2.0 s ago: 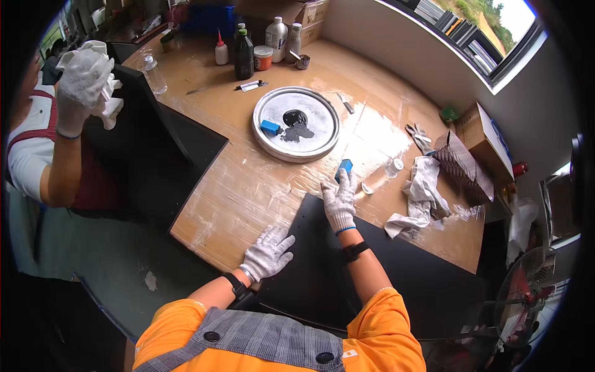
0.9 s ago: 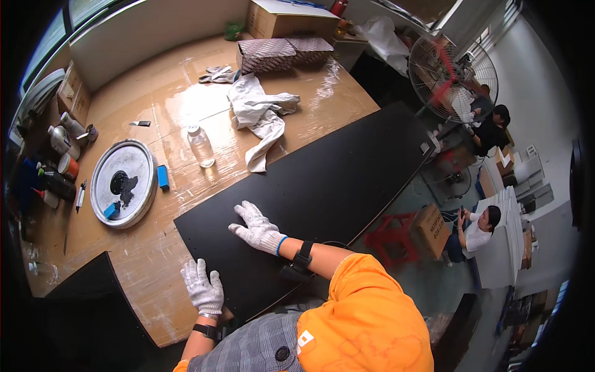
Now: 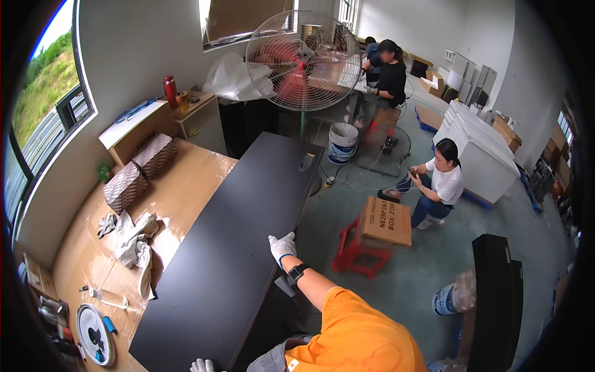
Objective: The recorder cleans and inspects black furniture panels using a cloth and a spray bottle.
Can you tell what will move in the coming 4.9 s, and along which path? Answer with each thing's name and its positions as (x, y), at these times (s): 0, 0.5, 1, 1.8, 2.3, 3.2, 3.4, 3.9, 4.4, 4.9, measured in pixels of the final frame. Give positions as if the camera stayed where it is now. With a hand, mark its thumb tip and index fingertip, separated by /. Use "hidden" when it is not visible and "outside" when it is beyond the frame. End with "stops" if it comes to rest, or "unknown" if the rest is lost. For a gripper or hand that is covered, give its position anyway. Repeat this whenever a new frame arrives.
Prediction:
left hand: outside/(208, 360) (239, 350)/(228, 333) (258, 321)/(251, 302) (288, 234)/(283, 215) unknown
right hand: (271, 237)/(291, 236) (273, 242)/(291, 233) (275, 243)/(293, 231) (301, 172)/(310, 171) (309, 157)/(316, 157) (307, 160)/(318, 163) (304, 169)/(311, 175) (295, 197)/(300, 207) (295, 211)/(296, 214) (290, 205)/(287, 202)

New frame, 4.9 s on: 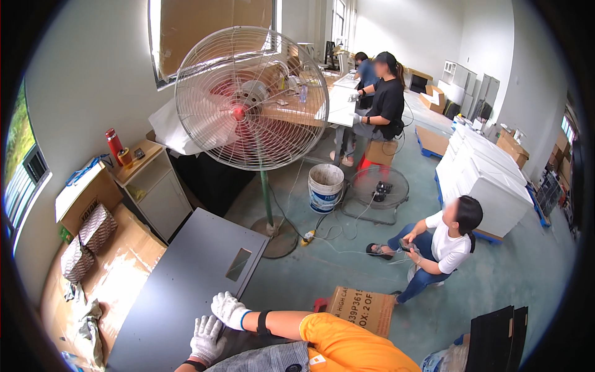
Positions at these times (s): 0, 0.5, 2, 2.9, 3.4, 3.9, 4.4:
left hand: (226, 342)/(219, 323) (226, 341)/(219, 323) (229, 330)/(212, 311) (229, 327)/(217, 311) (229, 330)/(219, 313) (224, 343)/(215, 324) (209, 360)/(202, 343)
right hand: (223, 313)/(221, 307) (224, 314)/(219, 305) (224, 315)/(220, 304) (221, 315)/(220, 308) (267, 178)/(283, 155) (341, 331)/(345, 327) (344, 335)/(350, 336)

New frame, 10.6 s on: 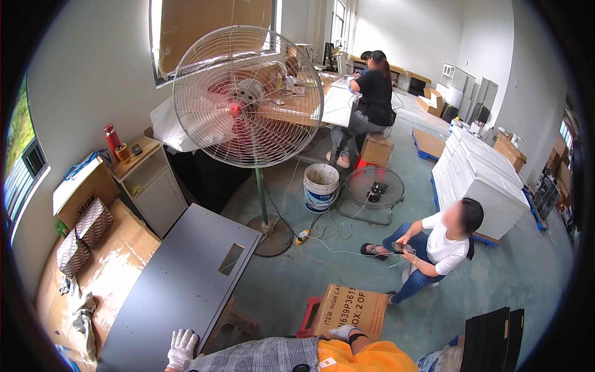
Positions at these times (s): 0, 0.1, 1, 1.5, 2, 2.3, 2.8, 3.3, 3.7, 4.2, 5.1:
right hand: (330, 332)/(335, 331) (330, 332)/(335, 330) (329, 332)/(335, 331) (330, 333)/(336, 331) (327, 333)/(334, 331) (327, 333)/(335, 331) (326, 333)/(335, 331) (327, 333)/(335, 331) (327, 333)/(335, 331) (330, 332)/(337, 328) (246, 368)/(248, 363)

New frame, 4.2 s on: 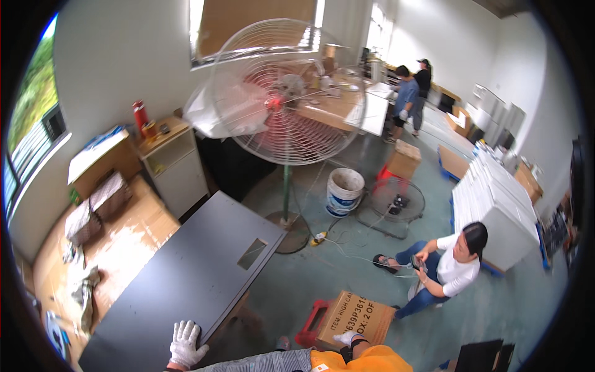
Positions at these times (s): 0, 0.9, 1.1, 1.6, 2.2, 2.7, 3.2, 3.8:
long black panel with cutout: (172, 288) (172, 288) (172, 288) (137, 351) (127, 368) hidden hidden hidden
left hand: (207, 350)/(196, 329) outside unknown
right hand: (333, 337)/(339, 334) (245, 361)/(247, 357) (226, 363)/(226, 360) (196, 347)/(203, 344) (185, 345)/(186, 342) (92, 300)/(99, 286) unknown

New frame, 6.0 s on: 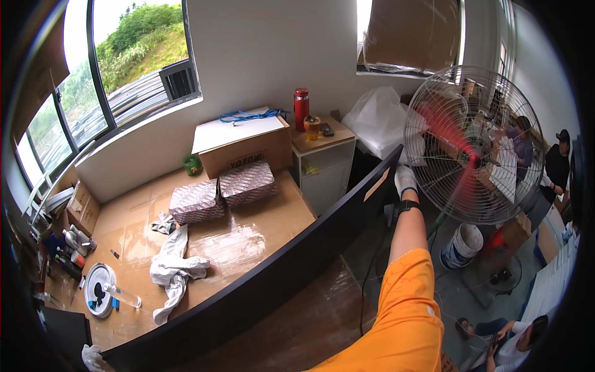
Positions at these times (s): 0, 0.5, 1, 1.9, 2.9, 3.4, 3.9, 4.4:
long black panel with cutout: (279, 272) (279, 279) (216, 321) (225, 350) (259, 358) (228, 360) (189, 364) (189, 364)
white cloth rag: (174, 270) (174, 270) (174, 270) (174, 270) (174, 270) (174, 270) (174, 270) (187, 282)
right hand: (396, 162)/(397, 169) (396, 177)/(396, 174) (347, 271)/(342, 270) (328, 343)/(312, 338) outside outside (177, 303)/(178, 273) (188, 267)/(191, 259)

